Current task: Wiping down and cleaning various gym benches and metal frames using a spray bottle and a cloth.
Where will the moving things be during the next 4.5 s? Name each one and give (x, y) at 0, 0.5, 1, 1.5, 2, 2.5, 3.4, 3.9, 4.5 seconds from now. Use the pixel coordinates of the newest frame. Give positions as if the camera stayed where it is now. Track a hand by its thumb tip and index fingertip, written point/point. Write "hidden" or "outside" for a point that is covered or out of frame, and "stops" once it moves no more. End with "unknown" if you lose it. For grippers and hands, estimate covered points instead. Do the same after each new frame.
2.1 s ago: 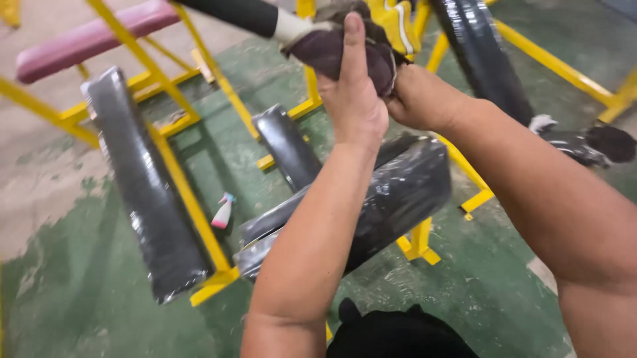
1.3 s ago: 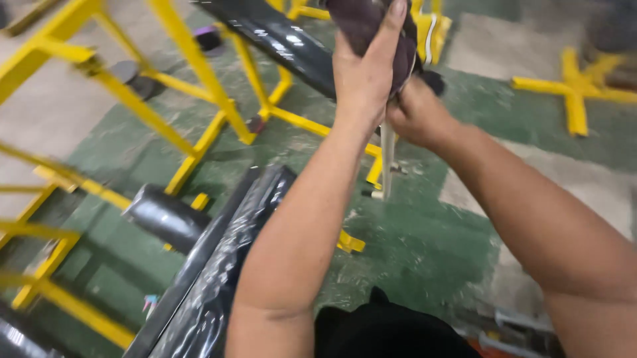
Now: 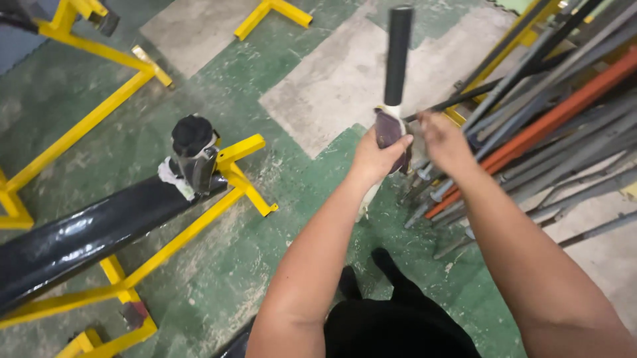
white metal bar with black grip: (392, 111) (442, 98) (433, 105) (462, 92) (502, 58) (567, 9) (593, 10) (602, 4) outside
purple and yellow cleaning cloth: (391, 137) (417, 119) (402, 136) (431, 134) (471, 93) (520, 46) (541, 23) (544, 17) outside
left hand: (409, 136)/(395, 129) (428, 141)/(417, 126) (417, 143)/(402, 130) (440, 145)/(433, 129) (481, 103)/(476, 94) (527, 58)/(526, 47) (541, 32)/(545, 31) (538, 25)/(539, 18) (545, 7)/(545, 1)
right hand: (422, 125)/(419, 118) (434, 98)/(440, 87) (452, 77)/(455, 72) (445, 116)/(449, 105) (488, 71)/(492, 60) (547, 8)/(555, 0) outside outside outside

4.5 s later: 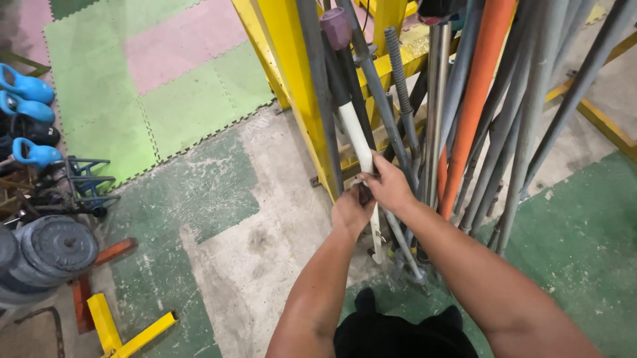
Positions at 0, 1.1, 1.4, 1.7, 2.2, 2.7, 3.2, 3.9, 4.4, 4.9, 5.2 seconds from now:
white metal bar with black grip: (362, 149) (370, 138) (372, 143) (372, 145) (359, 171) (359, 171) hidden hidden hidden hidden hidden
purple and yellow cleaning cloth: (363, 193) (368, 164) (358, 132) (368, 167) (425, 230) outside outside outside outside outside outside
left hand: (375, 198)/(363, 188) (375, 163)/(365, 157) (369, 150)/(353, 129) (371, 177)/(362, 156) (423, 241)/(419, 224) outside/(606, 356) outside outside outside outside outside
right hand: (362, 175)/(366, 151) (379, 163)/(389, 138) (389, 160)/(384, 141) (390, 181)/(385, 153) (447, 239)/(442, 222) outside outside outside outside outside outside

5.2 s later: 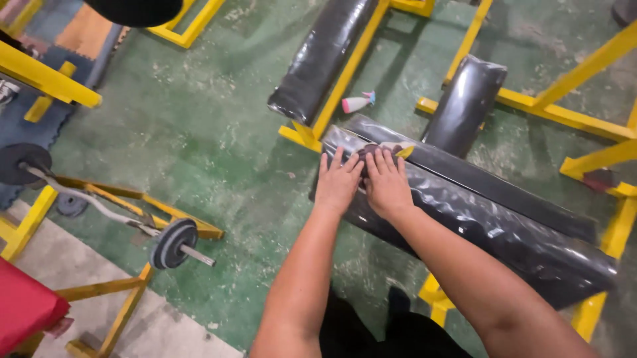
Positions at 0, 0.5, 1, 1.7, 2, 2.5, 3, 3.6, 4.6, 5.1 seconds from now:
purple and yellow cleaning cloth: (382, 154) (357, 135) (353, 133) (363, 131) (366, 127) (281, 115) (293, 79) (298, 103) (288, 118) (292, 79)
left hand: (359, 178)/(362, 160) (340, 158)/(347, 144) (336, 151)/(345, 142) (341, 152)/(347, 145) (340, 143)/(343, 140) (279, 111)/(289, 111) (271, 77)/(290, 64) (277, 106)/(291, 98) (276, 105)/(288, 112) (279, 68)/(294, 72)
right hand: (367, 181)/(370, 154) (349, 154)/(352, 135) (348, 148)/(350, 133) (346, 141)/(355, 124) (341, 135)/(354, 120) (290, 103)/(294, 109) (280, 97)/(293, 92) (279, 113)/(293, 101) (276, 114)/(285, 125) (279, 72)/(293, 75)

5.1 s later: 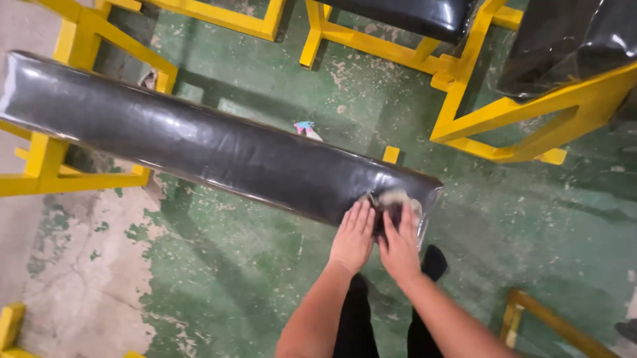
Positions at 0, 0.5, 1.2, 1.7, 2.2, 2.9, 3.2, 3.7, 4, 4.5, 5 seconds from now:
purple and yellow cleaning cloth: (392, 211) (403, 186) (351, 146) (264, 122) (352, 159) (399, 168) (344, 151) (230, 118) (200, 119) (283, 200) (248, 221)
left hand: (372, 237)/(374, 211) (387, 210)/(390, 185) (326, 155)/(330, 135) (240, 133)/(244, 109) (335, 169)/(342, 144) (382, 161)/(382, 152) (324, 143)/(325, 141) (205, 111)/(211, 102) (181, 132)/(180, 116) (263, 214)/(272, 199) (230, 208)/(240, 217)
right hand: (382, 235)/(387, 210) (396, 209)/(397, 184) (336, 156)/(339, 139) (248, 130)/(254, 115) (345, 169)/(350, 153) (390, 168)/(391, 161) (336, 148)/(342, 147) (220, 116)/(232, 109) (192, 128)/(196, 109) (277, 215)/(278, 196) (262, 223)/(257, 219)

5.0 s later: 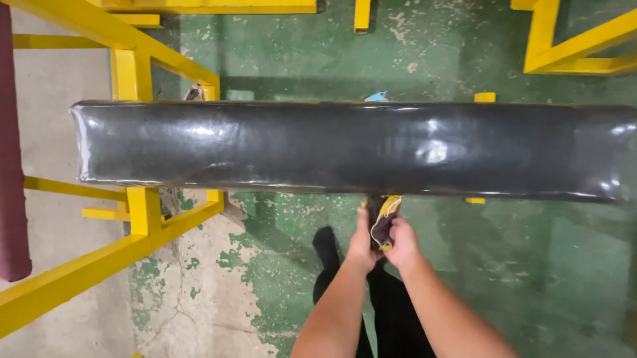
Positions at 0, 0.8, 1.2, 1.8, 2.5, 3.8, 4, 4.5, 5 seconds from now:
purple and yellow cleaning cloth: (382, 221) hidden hidden (385, 243) hidden (357, 213) (357, 213) (340, 209) (354, 279)
left hand: (368, 212)/(371, 218) (298, 176)/(320, 152) (296, 215)/(324, 186) (301, 227)/(322, 209) (334, 232)/(323, 232) (362, 226)/(352, 215) (371, 214)/(358, 202) (348, 205)/(340, 201) (350, 241)/(349, 236)
right hand: (393, 218)/(384, 215) (413, 178)/(403, 174) (418, 201)/(394, 179) (422, 233)/(406, 214) (405, 244)/(403, 249) (367, 236)/(373, 219) (366, 224)/(369, 206) (351, 208)/(347, 208) (363, 262)/(372, 260)

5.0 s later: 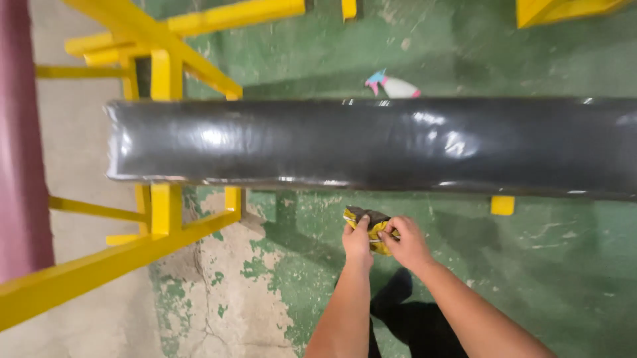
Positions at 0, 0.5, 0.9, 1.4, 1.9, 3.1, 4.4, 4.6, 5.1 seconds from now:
purple and yellow cleaning cloth: (371, 227) (459, 53) (465, 8) (457, 48) (435, 76) outside outside outside outside
white spray bottle with pink and blue trigger: (395, 87) (395, 87) (395, 87) (395, 87) (396, 109) (494, 74) (606, 213) (609, 218) (603, 202)
left hand: (365, 217)/(364, 215) (422, 114)/(402, 103) (433, 95)/(423, 84) (431, 93)/(411, 100) (415, 105)/(391, 121) (508, 92)/(485, 52) (633, 239)/(595, 209) (628, 241)/(601, 207) (614, 219)/(598, 186)
right hand: (382, 234)/(391, 230) (449, 122)/(458, 115) (465, 86)/(455, 77) (449, 99)/(437, 90) (415, 114)/(409, 109) (495, 89)/(494, 88) (588, 208)/(577, 210) (589, 202)/(564, 199) (578, 183)/(557, 181)

